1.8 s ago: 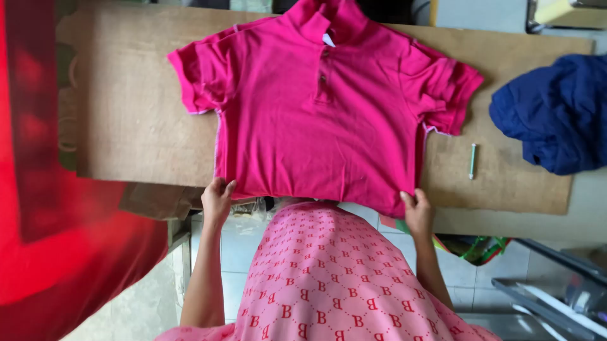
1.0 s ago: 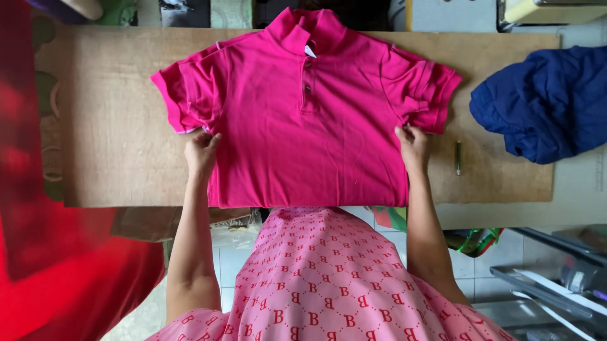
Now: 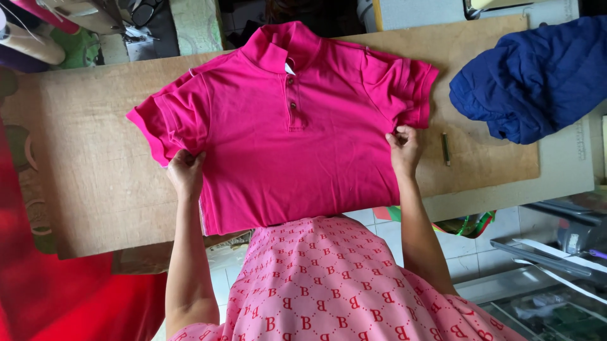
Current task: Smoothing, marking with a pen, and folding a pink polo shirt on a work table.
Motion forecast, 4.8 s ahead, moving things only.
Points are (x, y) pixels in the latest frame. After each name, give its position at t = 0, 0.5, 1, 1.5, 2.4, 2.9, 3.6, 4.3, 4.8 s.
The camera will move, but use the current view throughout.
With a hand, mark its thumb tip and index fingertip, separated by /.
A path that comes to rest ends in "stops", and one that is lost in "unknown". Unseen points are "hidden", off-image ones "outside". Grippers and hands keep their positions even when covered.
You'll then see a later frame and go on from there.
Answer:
left hand: (204, 153)/(198, 156) (205, 151)/(193, 157) (218, 203)/(215, 208) (217, 204)/(211, 207) (225, 183)/(202, 166) (223, 218)/(211, 221) (230, 229)/(223, 231) (218, 234)/(214, 228) (211, 228)/(212, 229)
right hand: (387, 132)/(399, 128) (384, 149)/(393, 146) (387, 191)/(394, 185) (390, 193)/(398, 189) (376, 187)/(380, 170) (395, 205)/(406, 196) (383, 217)/(387, 209) (395, 220)/(393, 213) (387, 219)/(384, 212)

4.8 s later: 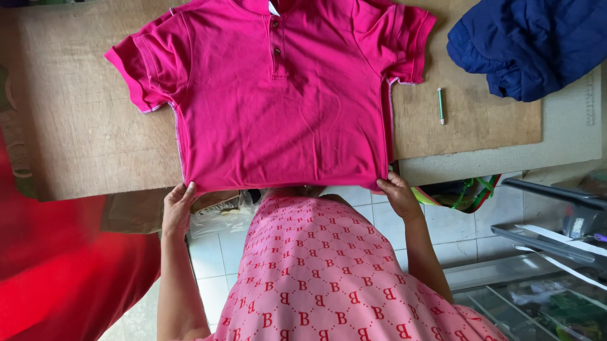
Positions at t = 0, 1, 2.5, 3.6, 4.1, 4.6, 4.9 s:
pink polo shirt: (281, 87) (279, 85) (279, 85) (274, 79) (271, 74) (275, 77) (278, 81)
left hand: (196, 182)/(197, 183) (249, 152)/(234, 129) (233, 113)/(212, 89) (190, 30)/(182, 19) (191, 25)/(185, 19) (189, 18)/(182, 12) (189, 22)/(177, 14)
right hand: (376, 179)/(373, 173) (326, 147)/(330, 122) (324, 109)/(324, 88) (227, 3)/outside (231, 2)/outside outside outside

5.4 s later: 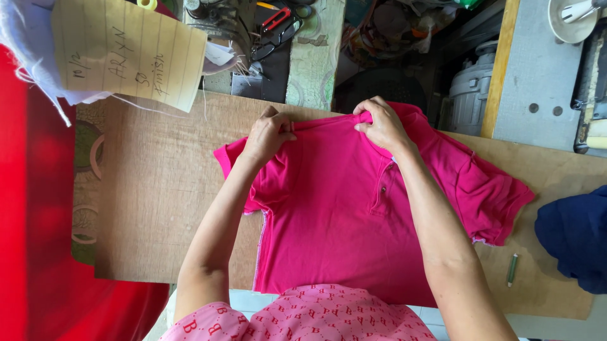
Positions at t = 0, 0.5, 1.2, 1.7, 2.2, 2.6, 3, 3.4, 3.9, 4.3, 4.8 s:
pink polo shirt: (377, 215) (378, 214) (376, 214) (376, 214) (358, 210) (365, 211) (365, 211) (377, 215) (361, 213) (371, 216) (371, 215)
left hand: (296, 139)/(287, 130) (289, 136)/(286, 126) (357, 152)/(345, 119) (440, 186)/(454, 159) (425, 148)/(440, 132) (439, 145)/(444, 128) (433, 144)/(437, 127) (440, 159)/(442, 153) (420, 139)/(427, 121) (445, 128)/(445, 128) (473, 166)/(474, 160)
right hand: (356, 128)/(356, 113) (357, 125)/(358, 113) (436, 166)/(446, 147) (429, 204)/(443, 184) (404, 228)/(413, 206) stops

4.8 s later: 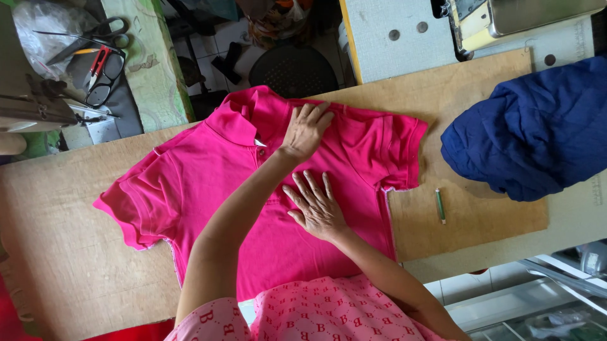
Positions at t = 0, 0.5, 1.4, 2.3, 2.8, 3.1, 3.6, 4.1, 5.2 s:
pink polo shirt: (269, 204) (270, 205) (271, 205) (276, 204) (276, 204) (276, 204) (281, 199) stops
left hand: (330, 122)/(331, 116) (331, 103)/(327, 99) (332, 112)/(329, 109) (324, 134)/(327, 116) (271, 191)/(266, 176) (222, 210)/(204, 183) (171, 167)/(154, 153) (168, 186)/(151, 179) (155, 179)/(144, 175)
right hand: (290, 212)/(284, 187) (289, 211)/(283, 187) (290, 213)/(284, 188) (287, 218)/(285, 194) (295, 183)/(288, 163) (291, 156)/(290, 131) (258, 139)/(239, 124) (202, 144)/(191, 138) (206, 138)/(199, 130)

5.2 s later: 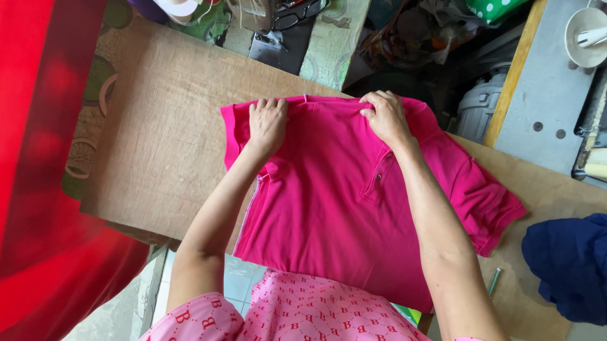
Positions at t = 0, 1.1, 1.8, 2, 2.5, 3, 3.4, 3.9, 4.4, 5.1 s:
left hand: (287, 119)/(283, 110) (324, 113)/(317, 103) (321, 117)/(318, 105) (322, 111)/(316, 101) (318, 108)/(313, 99) (311, 111)/(309, 102) (305, 112)/(299, 104) (296, 135)/(288, 116) (298, 133)/(307, 119) (319, 179)/(319, 166)
right hand: (361, 113)/(361, 103) (358, 112)/(365, 99) (368, 115)/(374, 105) (369, 112)/(373, 102) (366, 108)/(369, 93) (321, 129)/(321, 105) (316, 134)/(316, 110) (318, 134)/(313, 110) (326, 130)/(314, 108) (325, 129)/(314, 107)

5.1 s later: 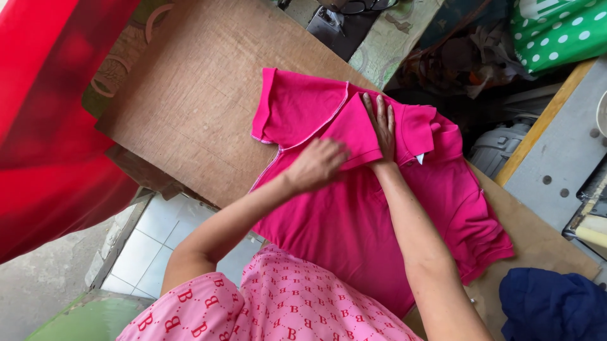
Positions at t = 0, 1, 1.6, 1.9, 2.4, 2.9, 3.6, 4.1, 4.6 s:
left hand: (345, 168)/(349, 156) (327, 173)/(333, 165) (274, 206)/(280, 180) (265, 203)/(278, 179) (344, 167)/(351, 163) (368, 152)/(380, 126) (394, 151)/(403, 125) (441, 232)/(462, 219) (446, 212)/(467, 203)
right hand: (362, 123)/(359, 99) (350, 128)/(357, 101) (348, 127)/(355, 101) (350, 129)/(360, 102) (350, 119)/(352, 94) (404, 186)/(421, 173) (412, 269)/(434, 261) stops

